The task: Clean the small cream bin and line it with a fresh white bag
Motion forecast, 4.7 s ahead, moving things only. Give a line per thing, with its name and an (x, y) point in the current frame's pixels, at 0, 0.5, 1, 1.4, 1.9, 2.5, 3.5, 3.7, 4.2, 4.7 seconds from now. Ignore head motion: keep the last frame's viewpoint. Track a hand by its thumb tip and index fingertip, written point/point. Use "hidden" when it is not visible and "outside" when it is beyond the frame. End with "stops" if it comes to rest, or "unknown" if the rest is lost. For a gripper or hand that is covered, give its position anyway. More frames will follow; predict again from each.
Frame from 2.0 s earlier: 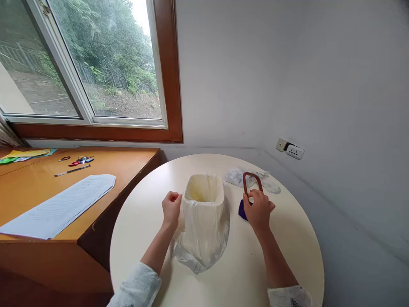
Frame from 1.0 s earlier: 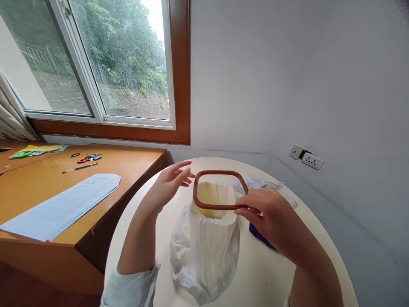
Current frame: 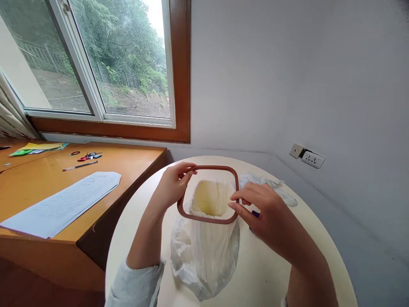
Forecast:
brown plastic bin rim: (208, 194) (216, 225) (220, 208) (218, 195) (213, 196) stops
left hand: (196, 172)/(199, 167) (214, 181)/(222, 181) (205, 176)/(204, 161) (204, 177)/(205, 168) (202, 181)/(206, 173) (200, 182)/(206, 176) (197, 185)/(205, 181) (195, 187)/(202, 182) (196, 187)/(203, 181) (194, 186)/(202, 176)
right hand: (236, 203)/(232, 206) (232, 194)/(226, 185) (242, 187)/(235, 177) (238, 187)/(233, 182) (236, 189)/(229, 187) (236, 191)/(230, 191) (237, 193)/(231, 197) (235, 193)/(230, 197) (236, 193)/(231, 198) (235, 191)/(228, 190)

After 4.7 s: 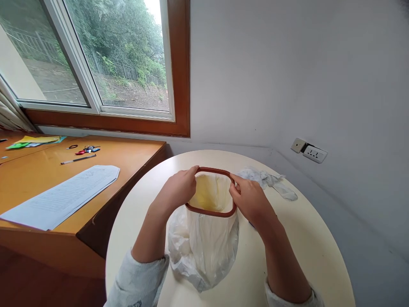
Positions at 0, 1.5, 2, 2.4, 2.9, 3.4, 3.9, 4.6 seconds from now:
brown plastic bin rim: (212, 192) (207, 167) (237, 154) (248, 153) (232, 170) (216, 184) (212, 190) (212, 195)
left hand: (192, 180)/(201, 170) (184, 153)/(184, 142) (186, 155)/(191, 151) (212, 178)/(216, 175) (201, 159)/(209, 160) (200, 171)/(203, 169) (197, 176)/(202, 178) (196, 183)/(199, 187)
right hand: (235, 185)/(227, 184) (234, 176)/(236, 159) (261, 170)/(258, 159) (273, 170)/(271, 157) (259, 178)/(259, 160) (241, 199)/(240, 169) (237, 199)/(236, 177) (236, 199)/(234, 184)

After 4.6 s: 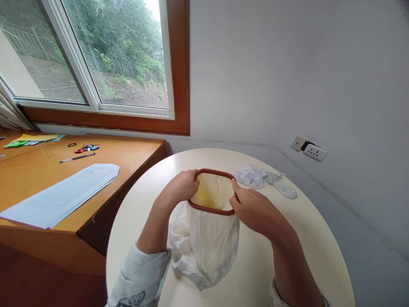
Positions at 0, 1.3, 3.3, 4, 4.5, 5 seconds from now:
brown plastic bin rim: (213, 192) (214, 192) (213, 190) (211, 188) (219, 184) (262, 186)
small cream bin: (212, 217) (212, 217) (212, 217) (209, 217) (221, 209) (258, 214)
white plastic bin liner: (204, 239) (204, 239) (204, 239) (204, 238) (223, 226) (256, 236)
purple cloth: (268, 222) (268, 222) (268, 222) (271, 223) (299, 257) (303, 258)
right hand: (237, 196)/(234, 181) (237, 195)/(235, 179) (230, 198)/(235, 178) (259, 230)/(256, 215) (285, 269)/(280, 245) (287, 269)/(278, 247)

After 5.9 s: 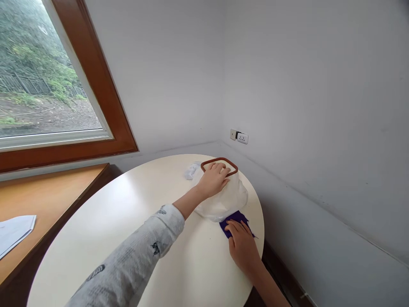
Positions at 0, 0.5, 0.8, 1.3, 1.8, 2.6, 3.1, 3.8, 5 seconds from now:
brown plastic bin rim: (219, 167) (219, 170) (219, 170) (219, 170) (219, 170) (219, 170) (219, 170) (219, 170) (193, 178)
small cream bin: (219, 185) (219, 189) (219, 189) (219, 189) (219, 189) (219, 189) (219, 189) (219, 189) (191, 200)
white plastic bin liner: (221, 197) (216, 197) (216, 197) (216, 197) (216, 197) (216, 197) (216, 197) (216, 197) (184, 215)
purple cloth: (236, 225) (237, 227) (233, 229) (224, 228) stops
left hand: (229, 180)/(229, 177) (225, 219)/(226, 212) (200, 232)/(202, 214) (152, 241)/(151, 221) unknown
right hand: (236, 237)/(225, 232) (238, 237)/(226, 233) (237, 238)/(226, 228) (163, 237)/(161, 220) (162, 234)/(159, 221) (161, 234)/(159, 221) (162, 234)/(159, 221) (168, 217)/(163, 221) (183, 196)/(187, 197)

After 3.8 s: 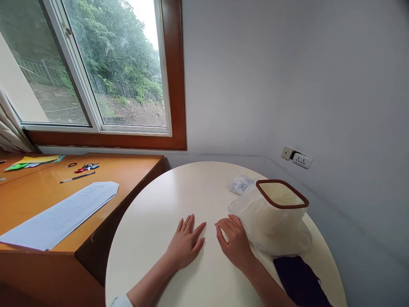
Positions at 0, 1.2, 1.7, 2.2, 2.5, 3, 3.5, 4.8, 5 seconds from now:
brown plastic bin rim: (282, 194) (255, 195) (202, 193) (203, 186) (205, 185) (207, 184) (207, 186) (238, 172) (239, 172)
small cream bin: (277, 216) (248, 218) (201, 209) (202, 197) (204, 197) (204, 196) (204, 198) (199, 193) (199, 193)
white plastic bin liner: (271, 224) (237, 231) (202, 225) (201, 207) (203, 206) (203, 206) (204, 208) (208, 201) (208, 201)
left hand: (202, 238)/(205, 223) (200, 231)/(196, 211) unknown
right hand: (220, 227)/(215, 228) (249, 214)/(251, 215) (202, 214)/(200, 216) (201, 204)/(202, 208) (204, 201)/(206, 206) (208, 199)/(209, 204) (208, 201)/(208, 207) (261, 171)/(260, 189) (264, 172)/(264, 189)

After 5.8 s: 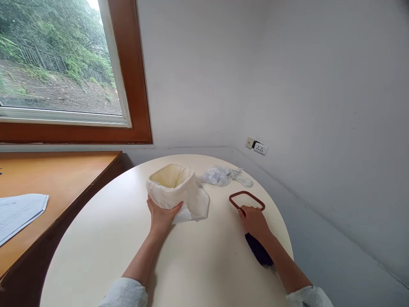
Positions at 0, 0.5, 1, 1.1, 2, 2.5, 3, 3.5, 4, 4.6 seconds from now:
small cream bin: (171, 188) (170, 187) (172, 188) (173, 189) (183, 191) stops
white plastic bin liner: (180, 195) (180, 194) (180, 197) (180, 197) (181, 202) (182, 207) (182, 206) (178, 202) (178, 202) (182, 207)
left hand: (182, 202)/(155, 187) (182, 201)/(155, 187) (182, 203)/(155, 189) (183, 204)/(156, 189) (150, 205)/(155, 193) (154, 208)/(154, 204) (156, 207)/(157, 207) (147, 199)/(149, 204) unknown
right hand: (240, 209)/(240, 214) (239, 210)/(238, 213) (208, 198)/(208, 197) unknown

